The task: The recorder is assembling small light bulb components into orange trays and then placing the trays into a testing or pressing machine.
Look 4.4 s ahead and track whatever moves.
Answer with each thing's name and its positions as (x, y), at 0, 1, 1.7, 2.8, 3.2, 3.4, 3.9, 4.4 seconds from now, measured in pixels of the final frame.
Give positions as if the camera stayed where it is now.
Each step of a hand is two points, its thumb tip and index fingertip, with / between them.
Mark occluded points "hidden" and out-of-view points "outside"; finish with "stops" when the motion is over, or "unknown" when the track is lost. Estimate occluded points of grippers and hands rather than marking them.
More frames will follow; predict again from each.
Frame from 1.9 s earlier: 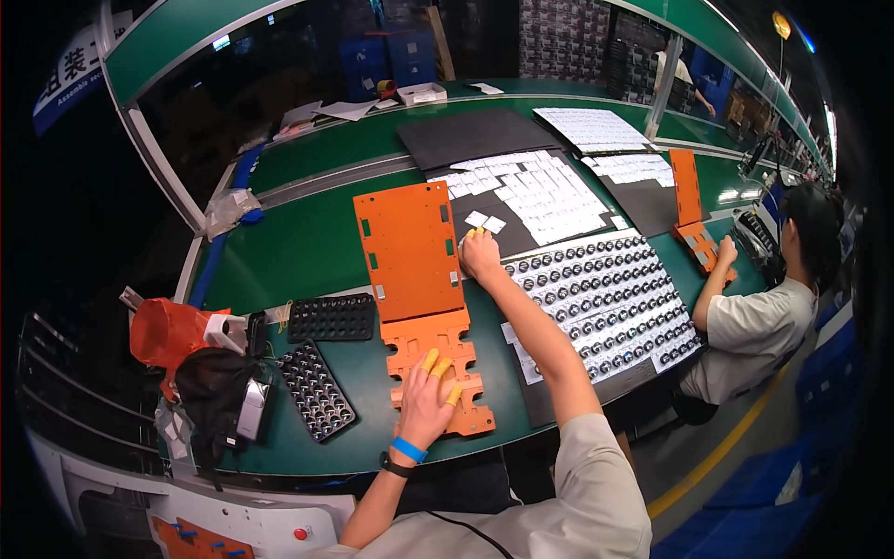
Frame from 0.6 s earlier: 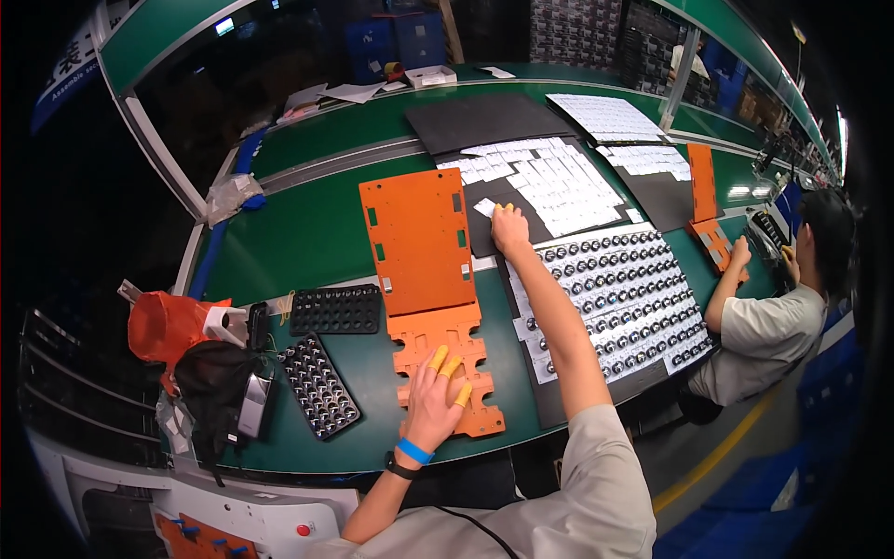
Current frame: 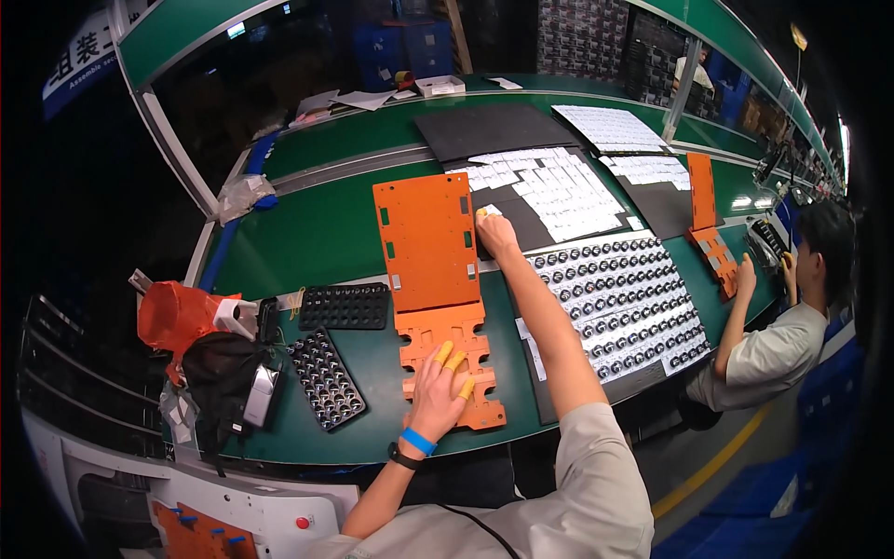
stack of small white circuit boards: hidden hidden (427, 397) (365, 444) (328, 459) (306, 465) (293, 466) (301, 471)
small white circuit board: (490, 211) (490, 211) hidden hidden (346, 407) (329, 418) (338, 421) (362, 422)
round black lens: hidden hidden hidden hidden hidden (313, 342) (302, 347) (316, 442)
left hand: (468, 380)/(459, 355) (422, 329)/(466, 318) (411, 376)/(435, 370) (341, 414)/(371, 404) (306, 438)/(319, 426) (291, 448)/(298, 428) (295, 456)/(291, 427) (323, 465)/(299, 427)
right hand: (481, 223)/(483, 221) (464, 362)/(442, 337) (467, 214)/(485, 189) (376, 403)/(349, 392) (319, 431)/(302, 419) (309, 349)/(308, 335) (298, 359)/(298, 344) (324, 449)/(311, 435)

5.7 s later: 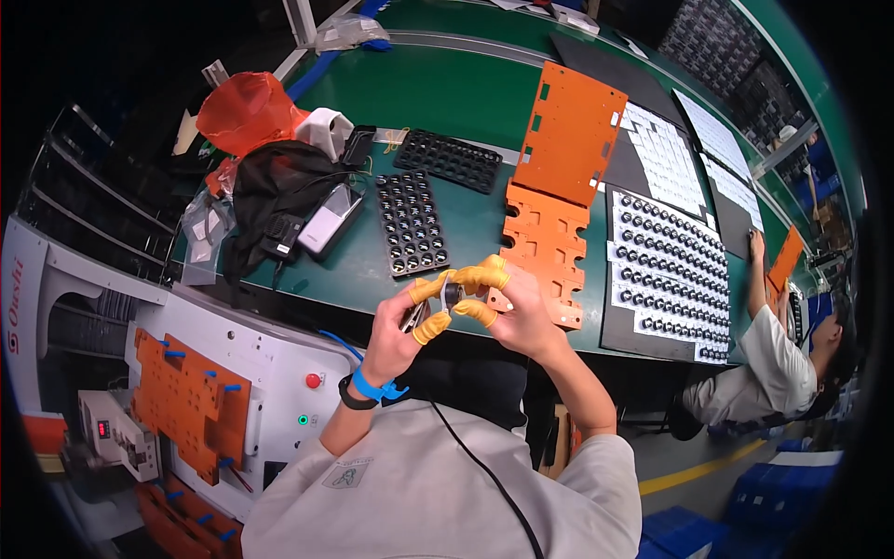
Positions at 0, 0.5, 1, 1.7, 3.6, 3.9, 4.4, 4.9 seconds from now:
stack of small white circuit boards: (413, 316) (449, 309) (502, 316) (474, 309) (466, 295) (483, 290) (425, 287) (426, 288)
small white circuit board: (444, 296) (496, 291) (547, 256) (585, 229) (574, 230) stops
round black lens: (454, 293) (496, 292) hidden hidden hidden hidden hidden hidden
round black lens: hidden hidden hidden hidden (431, 159) (496, 169) (456, 244) (459, 253)
left hand: (450, 317)/(445, 280) (487, 314)/(488, 276) (524, 322)/(532, 282) (505, 314)/(514, 287) (470, 311)/(472, 278) (483, 309)/(498, 279) (406, 240)/(458, 238) (422, 264)/(444, 244)
right hand: (456, 310)/(460, 277) (498, 308)/(510, 287) (531, 304)/(540, 310) (590, 230)/(593, 240) (412, 159)/(414, 147) (483, 171)/(478, 155) (461, 260)/(458, 231) (464, 268)/(455, 241)

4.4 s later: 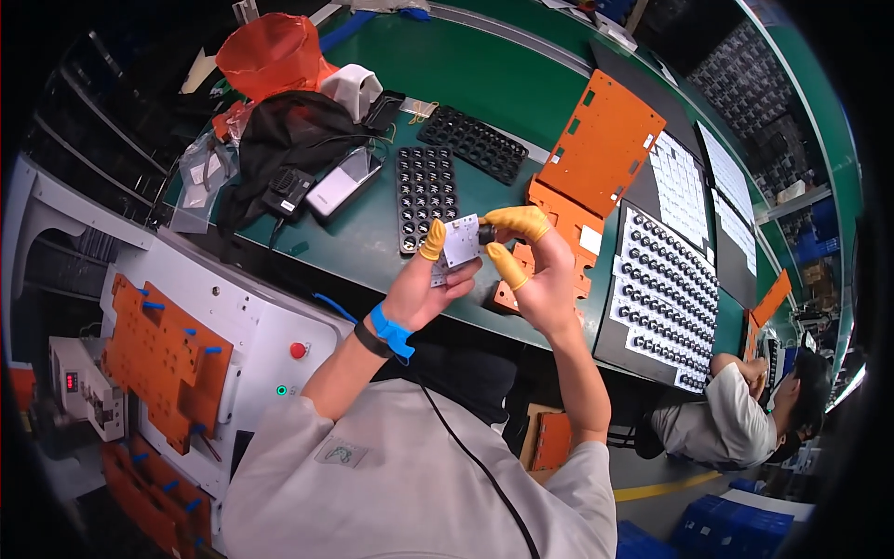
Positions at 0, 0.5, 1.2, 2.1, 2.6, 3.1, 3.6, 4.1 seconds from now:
black plastic lens tray: (426, 198) (426, 198) (426, 198) (426, 198) (426, 198) (426, 198) (423, 197) (475, 130)
stack of small white circuit boards: (441, 271) (445, 273) hidden (484, 304) (464, 294) (422, 297) (404, 296) (407, 299)
small white circuit board: (461, 240) (467, 257) (464, 267) (603, 260) (581, 271) stops
round black lens: (486, 233) (486, 243) (478, 263) hidden hidden hidden hidden hidden
left hand: (431, 219)/(483, 226) (447, 247)/(469, 230) (457, 256)/(474, 245) (484, 266)/(516, 290) (464, 258)/(495, 280) (416, 264)/(449, 278) (397, 264)/(427, 275) (406, 269)/(432, 285)
right hand: (488, 250)/(491, 220) (489, 259)/(485, 230) (486, 274)/(483, 246) (608, 265)/(613, 265) (586, 270)/(587, 286) (448, 209)/(492, 169) (403, 216)/(446, 180) (480, 153)/(483, 93)

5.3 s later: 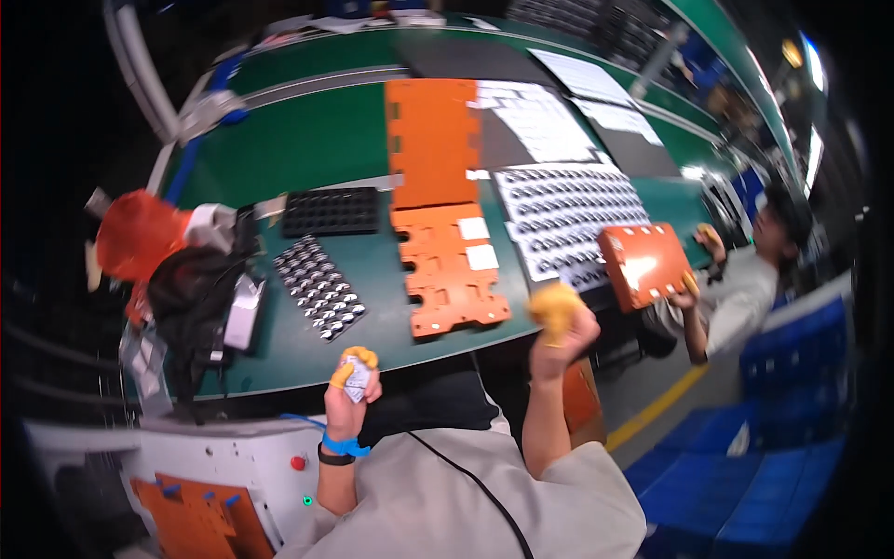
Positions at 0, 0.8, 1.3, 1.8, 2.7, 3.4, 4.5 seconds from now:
orange hinged fixture: (647, 264) (648, 341) (423, 290) (230, 453) (200, 506) (184, 550) (172, 531)
stack of small white circuit boards: (356, 379) (306, 346) (294, 353) stops
left hand: (347, 364)/(362, 356) (317, 335)/(292, 320) (304, 412)/(301, 357) (232, 516)/(223, 493) outside outside outside
right hand: (537, 309)/(537, 303) (654, 363)/(652, 349) (486, 313)/(472, 281) (296, 430)/(273, 396) (219, 482)/(200, 473) (196, 528)/(188, 522) (347, 485)/(318, 490)

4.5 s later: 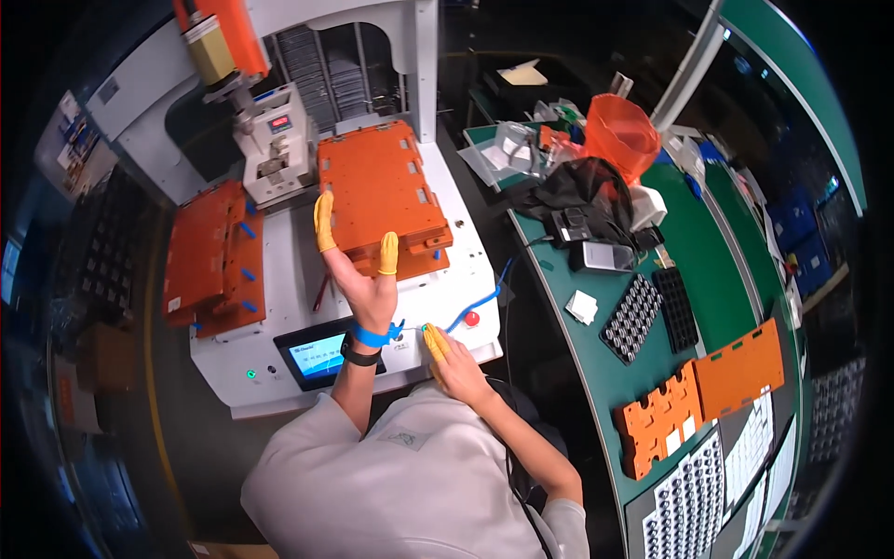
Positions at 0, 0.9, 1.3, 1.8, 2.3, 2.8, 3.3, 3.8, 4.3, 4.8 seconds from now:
stack of small white circuit boards: (581, 306) (581, 306) (582, 326) (565, 341) (585, 344) (585, 369) (593, 387) (596, 374) (600, 373) (594, 381)
small white circuit board: hidden hidden hidden hidden hidden (608, 367) (618, 385) (620, 387) (624, 387) (619, 397)
round black lens: hidden (627, 357) (627, 357) (627, 357) (627, 357) (634, 360) (614, 387) (612, 393) (615, 396) (609, 404)
left hand: (393, 233)/(327, 201) (573, 327)/(589, 305) (570, 357)/(594, 320) (556, 338)/(581, 332) (591, 324)/(606, 330) (596, 347)/(610, 362) (609, 370)/(615, 383) (612, 380)/(615, 386) (607, 406)/(623, 383) (596, 420)/(619, 393)
right hand: (434, 367)/(428, 338) (483, 370)/(489, 362) (513, 410)/(519, 393) (611, 392)/(617, 380) (621, 366)/(634, 361) (628, 365)/(638, 364) (610, 395)/(614, 385) (606, 402)/(614, 390) (605, 406)/(612, 397) (601, 414)/(611, 402)

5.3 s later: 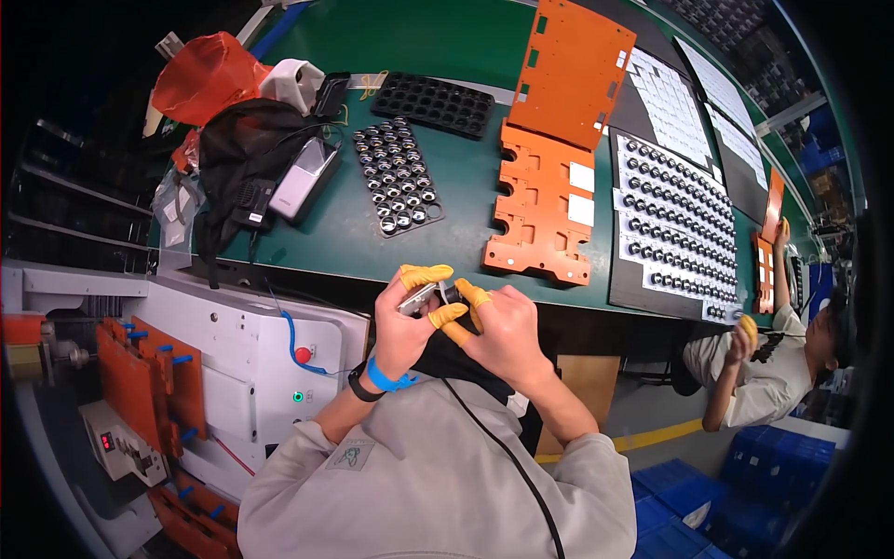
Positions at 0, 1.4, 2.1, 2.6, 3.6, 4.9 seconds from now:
stack of small white circuit boards: (416, 300) (424, 284) (392, 315) (382, 302) (383, 299) hidden
small white circuit board: (443, 293) (578, 245) stops
small white circuit board: hidden hidden (403, 288) (402, 287) (410, 285) (475, 250)
round black lens: (429, 197) (429, 197) (429, 196) (417, 227) (421, 280) hidden
left hand: (460, 307)/(447, 272) (423, 301)/(439, 253) (392, 306)/(418, 265) (409, 319)/(411, 256) (403, 304)/(422, 270) (465, 240)/(485, 240)
right hand: (447, 320)/(457, 286) (587, 228)/(599, 239) (434, 200)/(441, 189) (430, 231)/(430, 218) (438, 288)/(427, 263) (468, 265)/(485, 240)

